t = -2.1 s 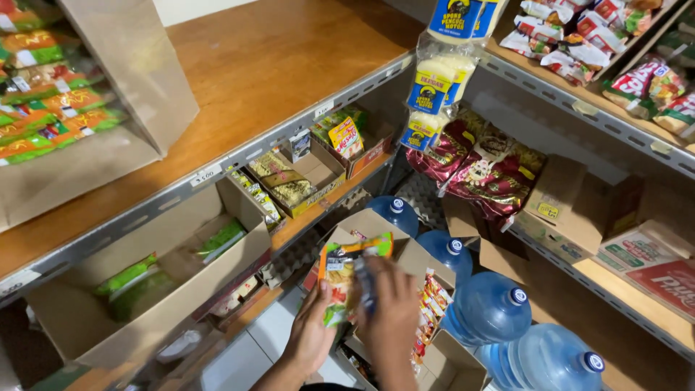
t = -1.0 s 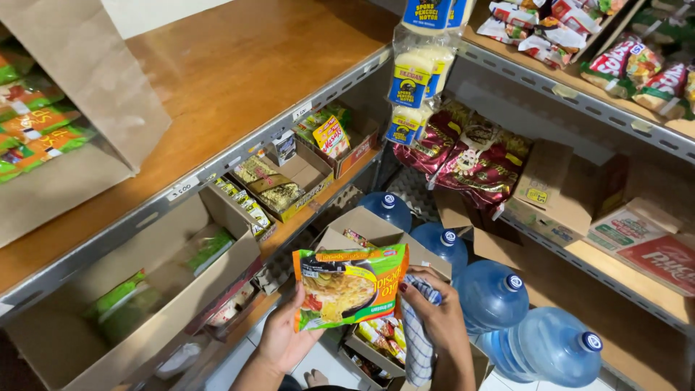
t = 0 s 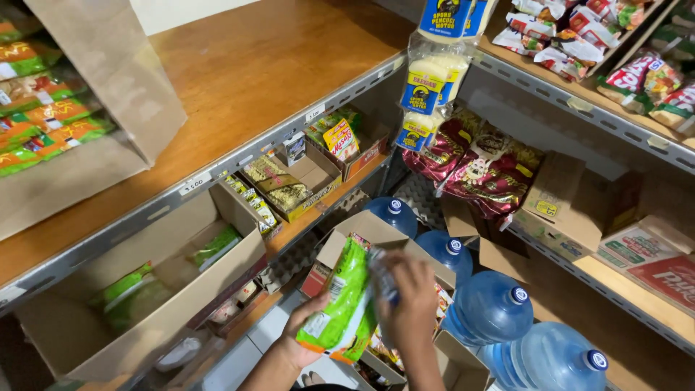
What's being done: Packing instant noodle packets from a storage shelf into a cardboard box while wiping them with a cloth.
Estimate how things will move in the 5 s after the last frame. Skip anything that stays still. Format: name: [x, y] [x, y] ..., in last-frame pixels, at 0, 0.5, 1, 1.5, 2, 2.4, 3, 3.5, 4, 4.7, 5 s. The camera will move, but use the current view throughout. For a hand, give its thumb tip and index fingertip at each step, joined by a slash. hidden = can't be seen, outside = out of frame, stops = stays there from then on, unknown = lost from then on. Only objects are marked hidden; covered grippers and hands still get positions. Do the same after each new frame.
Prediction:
green and orange noodle packet: [342, 304] [314, 273] [229, 242] outside outside outside stops
green and orange noodle packet: [130, 295] [130, 295] [130, 295] [130, 295] [130, 295] [130, 295] [130, 295] [160, 319] [173, 274] [173, 274] [189, 270]
blue and white checked cloth: [381, 277] [339, 312] [290, 274] [274, 272] [262, 271] [222, 277] [247, 307] [235, 303] [237, 289] [241, 342] [271, 342]
long shallow cardboard box: [147, 285] [147, 285] [147, 285] [147, 285] [147, 285] [147, 285] [177, 284] [159, 272] [144, 280] [113, 296] [113, 296]
left hand: [325, 290]/[352, 288] [299, 278]/[293, 238] [207, 274]/[183, 246] outside outside [122, 249]/[113, 238] [182, 279]/[183, 269] [194, 285]/[194, 271] [174, 305]/[157, 286] [135, 276]/[169, 262] [148, 268]/[184, 254]
right hand: [378, 294]/[373, 270] [309, 324]/[335, 285] [265, 274]/[268, 250] unknown

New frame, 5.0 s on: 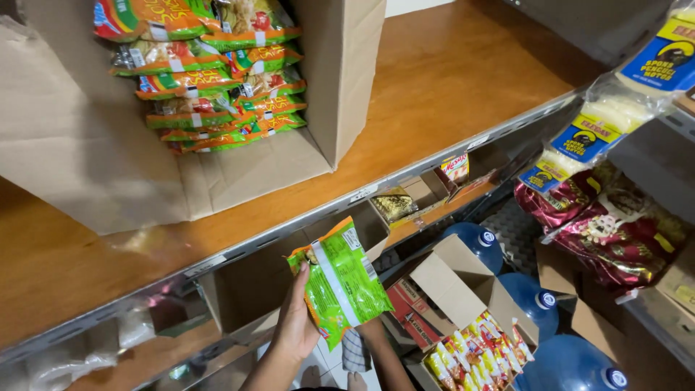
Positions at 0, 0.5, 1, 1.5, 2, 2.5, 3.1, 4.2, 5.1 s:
green and orange noodle packet: [340, 282] [384, 273] [331, 284] [346, 273] [508, 280] [618, 327] [669, 366] outside outside
blue and white checked cloth: [354, 350] [395, 332] [371, 294] [384, 295] [443, 303] [515, 336] [532, 348] [565, 355] outside
long shallow cardboard box: [266, 282] [297, 297] [290, 280] [285, 283] [291, 268] stops
left hand: [301, 268]/[325, 259] [329, 261]/[342, 253] [272, 286]/[293, 270] [283, 272]/[303, 260] [405, 287]/[412, 265] [461, 311]/[477, 310] [473, 328]/[486, 319] [499, 322]/[515, 294] [563, 338]/[558, 299]
right hand: [342, 312]/[347, 296] [390, 298]/[401, 273] [376, 253]/[391, 247] [379, 256]/[394, 248] [426, 309]/[459, 297] [505, 353]/[554, 333] [519, 373]/[522, 347] [562, 358]/[576, 337] outside/[551, 381]

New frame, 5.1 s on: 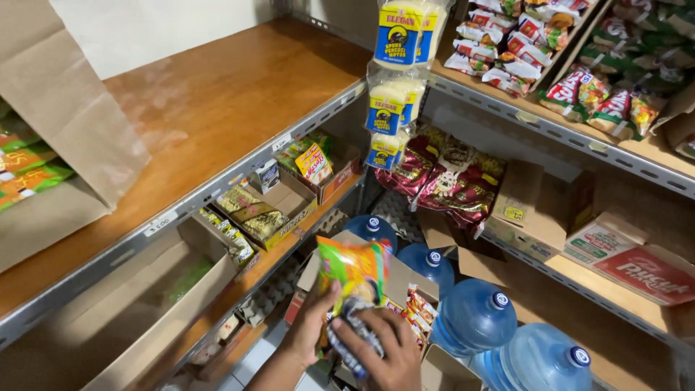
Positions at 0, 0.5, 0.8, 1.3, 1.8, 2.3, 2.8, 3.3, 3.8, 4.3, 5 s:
green and orange noodle packet: [353, 280] [337, 284] [335, 303] [314, 286] [336, 298] [322, 286] [348, 295] [345, 287] [334, 290] [346, 296] [274, 293]
blue and white checked cloth: [354, 337] [341, 315] [376, 284] [360, 310] [388, 282] [373, 297] [409, 334] [346, 296] [356, 298] [394, 345] [307, 302]
left hand: [333, 281]/[346, 250] [304, 277]/[333, 252] [310, 280]/[338, 255] [268, 272]/[304, 242] [310, 290]/[329, 262] [286, 282]/[304, 255] [272, 266]/[329, 247] [314, 280]/[334, 261] [305, 278]/[328, 258] [297, 267]/[290, 242] [239, 289]/[263, 266]
right hand: [346, 349]/[339, 321] [320, 335]/[322, 312] [366, 290]/[368, 265] [353, 322]/[360, 293] [378, 284]/[383, 260] [375, 278]/[379, 260] [390, 290]/[394, 272] [333, 308]/[339, 280] [347, 320]/[349, 286] [380, 308]/[378, 302] [287, 323]/[296, 285]

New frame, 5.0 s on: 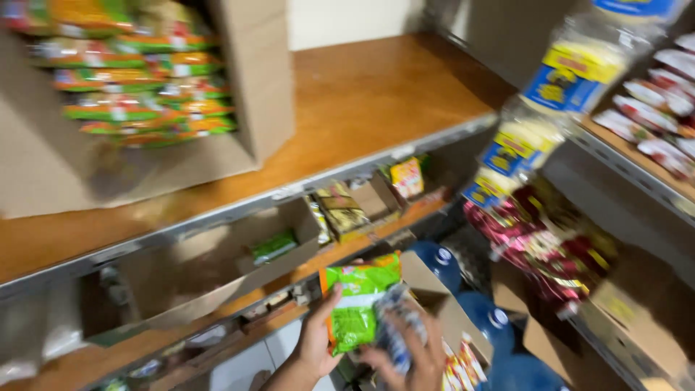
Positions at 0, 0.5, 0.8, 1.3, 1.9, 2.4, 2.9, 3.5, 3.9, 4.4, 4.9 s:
green and orange noodle packet: [362, 302] [295, 259] [197, 156] outside [166, 6] [166, 6] [166, 6] [166, 6] [166, 6] [166, 6] hidden
green and orange noodle packet: [274, 247] [274, 247] [274, 247] [274, 247] [274, 247] [274, 247] [288, 241] [258, 254] [274, 261] [345, 286] [413, 329]
blue and white checked cloth: [397, 326] [332, 302] [303, 264] [345, 272] [284, 279] [294, 311] [299, 307] [303, 291] [295, 281] [382, 286] [449, 325]
long shallow cardboard box: [212, 266] [212, 266] [212, 266] [212, 266] [228, 268] [232, 281] [231, 276] [223, 273] stops
left hand: [335, 287]/[358, 272] [275, 309]/[238, 234] [200, 191]/[150, 131] outside [239, 305]/[255, 267] [265, 264]/[271, 240] [280, 249]/[293, 230] [243, 265]/[262, 268] [237, 254]/[275, 252] [317, 279]/[341, 268] [389, 316]/[410, 304]
right hand: [372, 338]/[392, 305] [324, 288]/[326, 269] [299, 266]/[299, 247] [338, 274]/[341, 257] [299, 285]/[280, 255] [298, 318]/[288, 293] [303, 313]/[293, 292] [293, 285]/[306, 263] [284, 269]/[288, 244] [384, 273]/[393, 260] [430, 332]/[442, 304]

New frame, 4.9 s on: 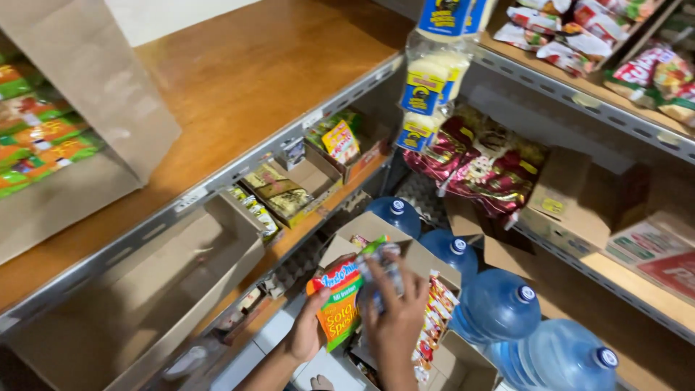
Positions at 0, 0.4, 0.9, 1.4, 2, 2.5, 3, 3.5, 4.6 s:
green and orange noodle packet: [345, 295] [375, 309] [380, 335] [400, 303] [390, 312] [403, 310] [377, 293] [383, 311] [383, 319]
blue and white checked cloth: [382, 278] [409, 307] [409, 301] [372, 320] [394, 309] [450, 340] [386, 337] [409, 287] [424, 307]
left hand: [325, 288]/[348, 268] [323, 282]/[356, 263] [325, 304]/[370, 283] [336, 315]/[361, 292] [331, 292]/[359, 262] [340, 273]/[369, 264] [344, 270]/[379, 275] [359, 294]/[383, 291] [338, 288]/[375, 282]
right hand: [367, 291]/[370, 260] [390, 317]/[391, 289] [398, 307]/[401, 282] [356, 331]/[364, 308] [376, 321]/[387, 291] [442, 308]/[443, 297] [378, 351]/[377, 333] [397, 293]/[404, 273] [411, 307]/[417, 286]

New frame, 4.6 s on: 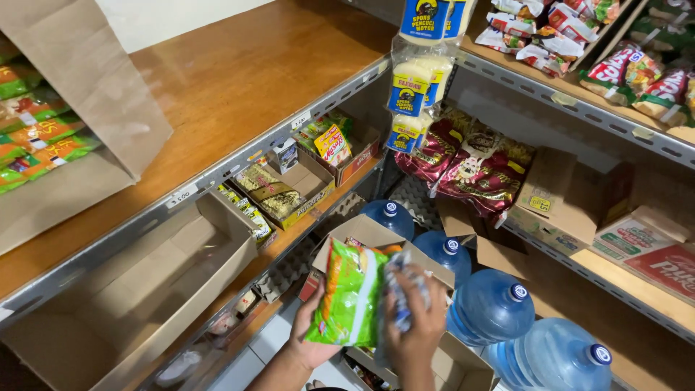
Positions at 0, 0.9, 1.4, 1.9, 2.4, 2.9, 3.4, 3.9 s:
green and orange noodle packet: [351, 293] [365, 272] [348, 270] [343, 273] [217, 261] [110, 251] outside outside
blue and white checked cloth: [402, 293] [383, 334] [361, 311] [318, 311] [256, 314] [196, 267] [10, 121] outside
left hand: [322, 278]/[358, 273] [314, 271]/[321, 236] [335, 282]/[337, 264] [308, 284]/[322, 267] [169, 284]/[203, 254] [26, 273]/[95, 239] outside outside
right hand: [389, 294]/[395, 273] [371, 322]/[388, 283] [362, 326]/[367, 302] [316, 328]/[306, 295] [238, 337]/[233, 305] [185, 289]/[176, 264] outside outside

